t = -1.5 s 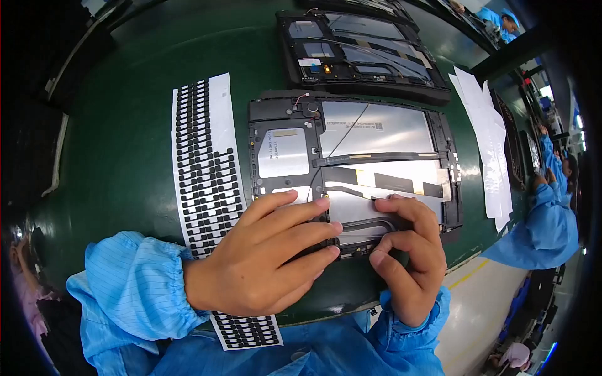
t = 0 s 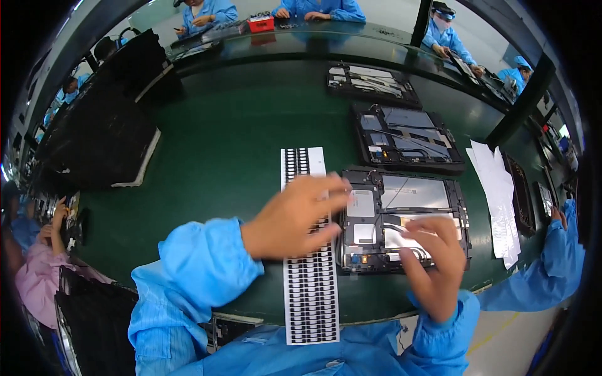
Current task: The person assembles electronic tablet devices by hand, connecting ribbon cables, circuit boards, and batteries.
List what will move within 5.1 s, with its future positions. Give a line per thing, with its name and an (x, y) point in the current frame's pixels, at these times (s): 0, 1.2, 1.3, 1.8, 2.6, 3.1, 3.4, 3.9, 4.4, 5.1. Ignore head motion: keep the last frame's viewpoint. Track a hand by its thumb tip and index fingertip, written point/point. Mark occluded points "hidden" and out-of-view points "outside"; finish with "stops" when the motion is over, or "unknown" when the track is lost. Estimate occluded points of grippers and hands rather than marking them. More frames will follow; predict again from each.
open tablet assembly on black foam tray: (403, 221) (403, 221) (402, 216) (398, 216) (396, 217) (394, 218) (392, 219) stops
left hand: (328, 231)/(350, 200) (385, 298)/(412, 277) (387, 294)/(405, 278) (385, 294)/(399, 283) (407, 290)/(419, 280) (411, 287)/(419, 282) (411, 288)/(418, 281) (413, 290)/(419, 281) (411, 292)/(415, 283) (384, 305)/(406, 291)
right hand: (401, 253)/(405, 240) (465, 264)/(468, 262) (454, 265)/(457, 263) (449, 269)/(452, 267) (449, 270)/(452, 266) (445, 276)/(450, 267) (445, 276)/(452, 267) (450, 276)/(455, 268) (447, 275)/(454, 266) (447, 269)/(458, 252)

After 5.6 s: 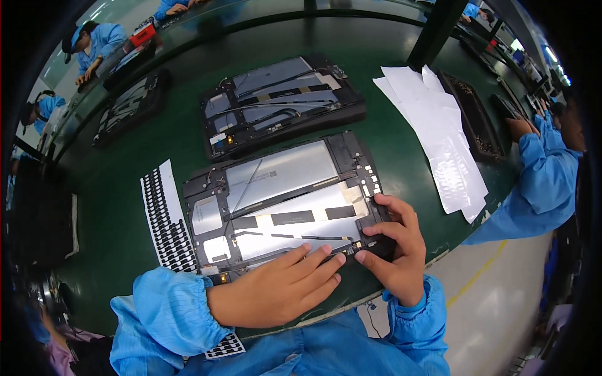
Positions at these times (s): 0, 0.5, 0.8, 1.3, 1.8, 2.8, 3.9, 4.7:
open tablet assembly on black foam tray: (284, 209) (284, 208) (288, 202) (271, 184) (137, 228) (120, 247) (120, 247) (122, 226)
open tablet assembly on black foam tray: (130, 106) (130, 106) (130, 106) (130, 106) (130, 106) (119, 130) (212, 102) (195, 295)
left hand: (312, 296)/(333, 277) (313, 295)/(333, 273) (273, 301)/(294, 262) (195, 270)/(161, 220) (118, 294)/(108, 275) (91, 157)/(79, 154) (154, 309)/(98, 272) (110, 255)/(99, 237)
right hand: (359, 256)/(367, 233) (361, 248)/(369, 228) (375, 231)/(387, 203) (405, 203)/(395, 176) (182, 136)/(177, 134) (126, 144)/(118, 142) (323, 33)/(301, 25) (185, 275)/(165, 239)

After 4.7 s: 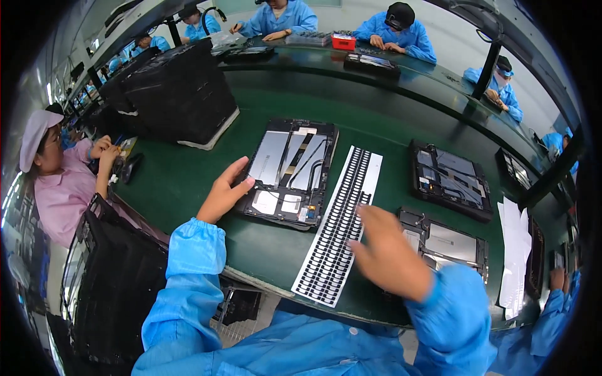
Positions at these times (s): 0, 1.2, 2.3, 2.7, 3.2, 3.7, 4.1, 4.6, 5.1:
open tablet assembly on black foam tray: (440, 252) (440, 252) (440, 252) (466, 244) (461, 243) (452, 247) (449, 251) (447, 256) (445, 255)
left hand: (252, 181)/(245, 159) (375, 262)/(386, 237) (392, 314)/(420, 289) (396, 303)/(418, 234) (393, 312)/(423, 257) (382, 310)/(415, 278) (407, 311)/(426, 303) (403, 314)/(425, 305) (411, 309)/(429, 299)
right hand: (357, 246)/(363, 212) (401, 227)/(403, 223) (464, 316)/(466, 313) (450, 315)/(454, 309) (444, 312)/(448, 307) (444, 308)/(447, 304) stops

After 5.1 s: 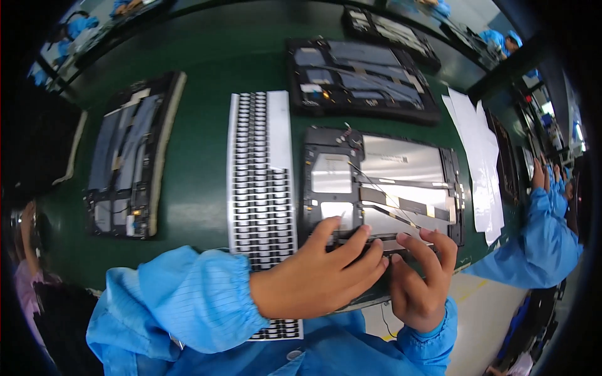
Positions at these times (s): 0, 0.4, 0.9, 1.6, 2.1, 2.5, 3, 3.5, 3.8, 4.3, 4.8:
open tablet assembly on black foam tray: (381, 193) (393, 197) (393, 197) (393, 197) (393, 195) (394, 196) (395, 196) (394, 196) (395, 193) (419, 207) (394, 181)
left hand: (353, 278)/(374, 260) (275, 226)/(268, 174) (265, 231)/(265, 174) (369, 293)/(406, 260) (373, 283)/(398, 263) (387, 287)/(407, 269) (395, 284)/(407, 270) (393, 288)/(403, 276) (395, 285)/(402, 271) (358, 328)/(398, 291) (334, 256)/(318, 187)
right hand: (400, 272)/(399, 261) (332, 223)/(331, 215) (268, 189)/(271, 182) (452, 265)/(454, 263) (438, 258)/(440, 255) (435, 260)/(437, 256) (433, 264)/(441, 253) (434, 264)/(441, 255) (432, 251)/(445, 247) (455, 248)/(463, 237) (464, 213)/(466, 192)

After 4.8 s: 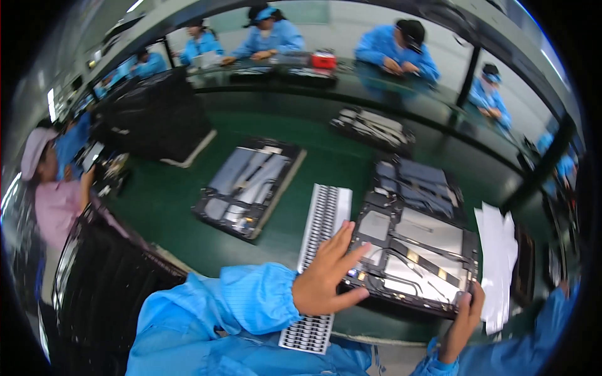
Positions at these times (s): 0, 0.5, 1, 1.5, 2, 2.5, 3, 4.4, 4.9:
open tablet assembly on black foam tray: (412, 256) (246, 185) (241, 189) (233, 187) (243, 184) stops
open tablet assembly on black foam tray: (373, 128) (373, 128) (373, 128) (373, 128) (373, 128) (331, 131) (328, 96) (405, 264) (405, 264)
left hand: (360, 294)/(364, 244) (248, 255)/(213, 229) (202, 223)/(177, 206) (197, 218)/(181, 197) (197, 191)/(169, 161) (295, 132)/(286, 114) (292, 101)/(276, 83) (338, 272)/(346, 243) (334, 269)/(342, 237)
right hand: (465, 293)/(472, 279) (304, 130)/(307, 131) (292, 137)/(293, 142) (277, 148)/(290, 142) (303, 134)/(311, 132) (362, 133)/(374, 140) (366, 104)/(365, 105) (358, 249)/(361, 248) (353, 244)/(357, 240)

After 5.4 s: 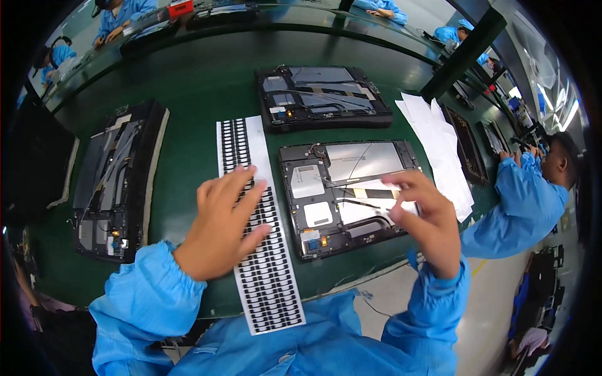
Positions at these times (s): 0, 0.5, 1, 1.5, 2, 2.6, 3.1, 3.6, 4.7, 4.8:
left hand: (265, 234)/(267, 190) (313, 272)/(333, 253) (314, 272)/(333, 256) (340, 275)/(352, 262) (338, 276)/(351, 264) (333, 279)/(341, 265) (263, 255)/(254, 195) (266, 238)/(252, 177) (267, 233)/(262, 176) (259, 232)/(254, 172)
right hand: (388, 217)/(389, 213) (382, 248)/(380, 244) (381, 247)/(380, 244) (386, 251)/(385, 241) (381, 255)/(382, 242) (376, 259)/(372, 245) (336, 253)/(332, 243) (268, 189)/(271, 187) (276, 194)/(279, 187) (365, 209)/(370, 206)

